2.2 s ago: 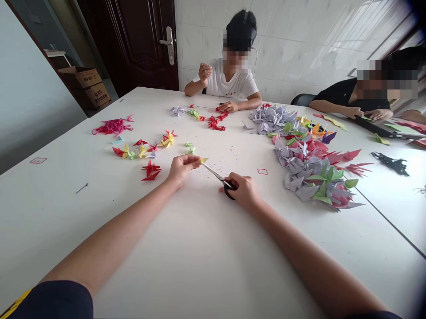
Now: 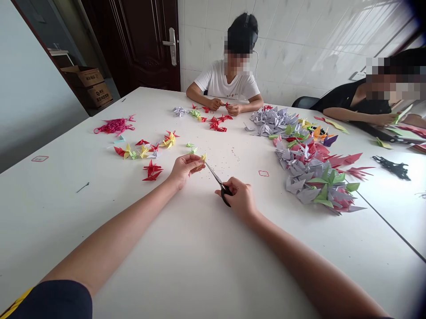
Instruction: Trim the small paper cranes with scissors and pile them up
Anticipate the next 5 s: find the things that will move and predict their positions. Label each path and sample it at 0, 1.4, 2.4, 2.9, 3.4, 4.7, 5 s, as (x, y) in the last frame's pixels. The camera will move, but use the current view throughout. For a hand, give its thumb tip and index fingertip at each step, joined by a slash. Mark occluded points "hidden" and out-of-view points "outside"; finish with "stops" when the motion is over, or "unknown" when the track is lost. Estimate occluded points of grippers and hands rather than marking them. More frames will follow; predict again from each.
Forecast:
black-handled scissors: (221, 184) (224, 180) (235, 135) (211, 159) (213, 161) (216, 160) (224, 166)
small yellow paper crane: (203, 159) (201, 159) (223, 125) (224, 129) stops
small light green paper crane: (193, 150) (193, 150) (193, 150) (193, 150) (193, 150) (199, 151) (202, 152)
left hand: (205, 162)/(200, 160) (201, 161)/(197, 152) (193, 152)/(197, 157) unknown
right hand: (216, 191)/(226, 192) (223, 189)/(231, 186) (229, 143)/(241, 139) (203, 166)/(217, 162) (203, 167)/(217, 163) (208, 168)/(220, 161) (215, 174)/(227, 167)

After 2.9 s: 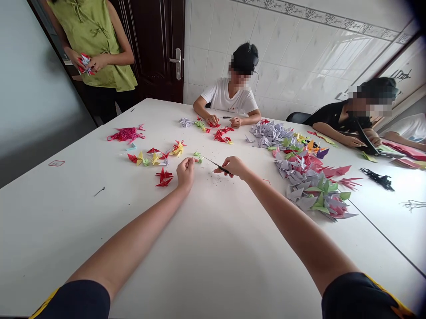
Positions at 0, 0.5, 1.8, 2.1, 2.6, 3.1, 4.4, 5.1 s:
black-handled scissors: (220, 167) (221, 168) (224, 168) (233, 174) (235, 190) (236, 185) (232, 188) (232, 188)
small light green paper crane: (198, 159) (198, 159) (206, 160) (210, 160) (214, 171) (210, 170) stops
right hand: (212, 173)/(224, 170) (212, 174)/(224, 171) (217, 175)/(227, 169) (225, 180)/(235, 175) (229, 197)/(240, 193) (230, 193)/(239, 189) (229, 197)/(236, 192) (232, 196)/(238, 191)

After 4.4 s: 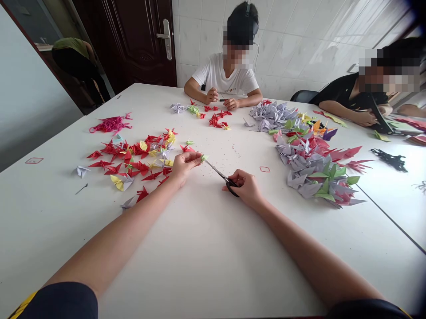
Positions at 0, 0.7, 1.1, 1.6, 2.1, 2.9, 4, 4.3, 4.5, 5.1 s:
left hand: (205, 159)/(201, 155) (205, 159)/(202, 156) (205, 160)/(203, 155) (206, 160)/(202, 153) (205, 161)/(201, 155) (206, 162)/(202, 155) (208, 164)/(205, 154) stops

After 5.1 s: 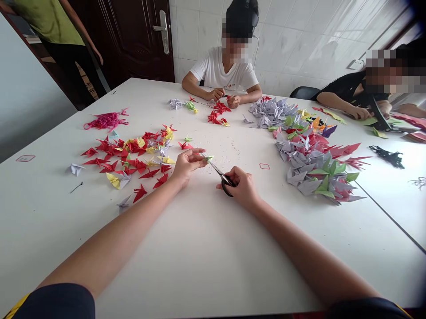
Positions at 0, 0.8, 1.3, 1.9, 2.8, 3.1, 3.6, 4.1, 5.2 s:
small light green paper crane: (210, 159) (211, 162) (212, 162) (213, 162) (201, 155) stops
left hand: (209, 162)/(205, 151) (212, 165)/(209, 152) (213, 166)/(208, 152) (213, 166)/(209, 152) (203, 157)/(198, 148) stops
right hand: (219, 186)/(229, 181) (219, 186)/(228, 179) (219, 187)/(229, 179) (218, 186)/(229, 178) (223, 185)/(231, 179) (227, 186)/(230, 181) stops

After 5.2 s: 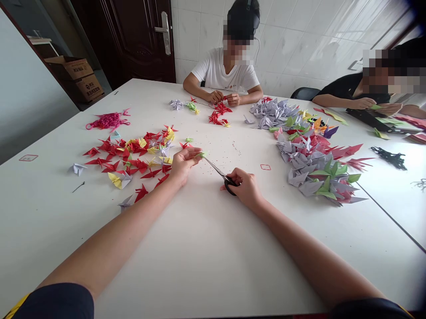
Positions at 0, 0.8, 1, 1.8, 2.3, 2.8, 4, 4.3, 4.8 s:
black-handled scissors: (225, 177) (237, 167) (231, 170) (226, 176) (226, 177) (226, 176) stops
right hand: (230, 186)/(231, 181) (236, 176)/(240, 174) (233, 178)/(238, 175) (231, 184)/(233, 180) (231, 185)/(232, 180) (231, 184)/(231, 180) (231, 185)/(231, 181) (231, 184)/(232, 181) (234, 182)/(235, 178)

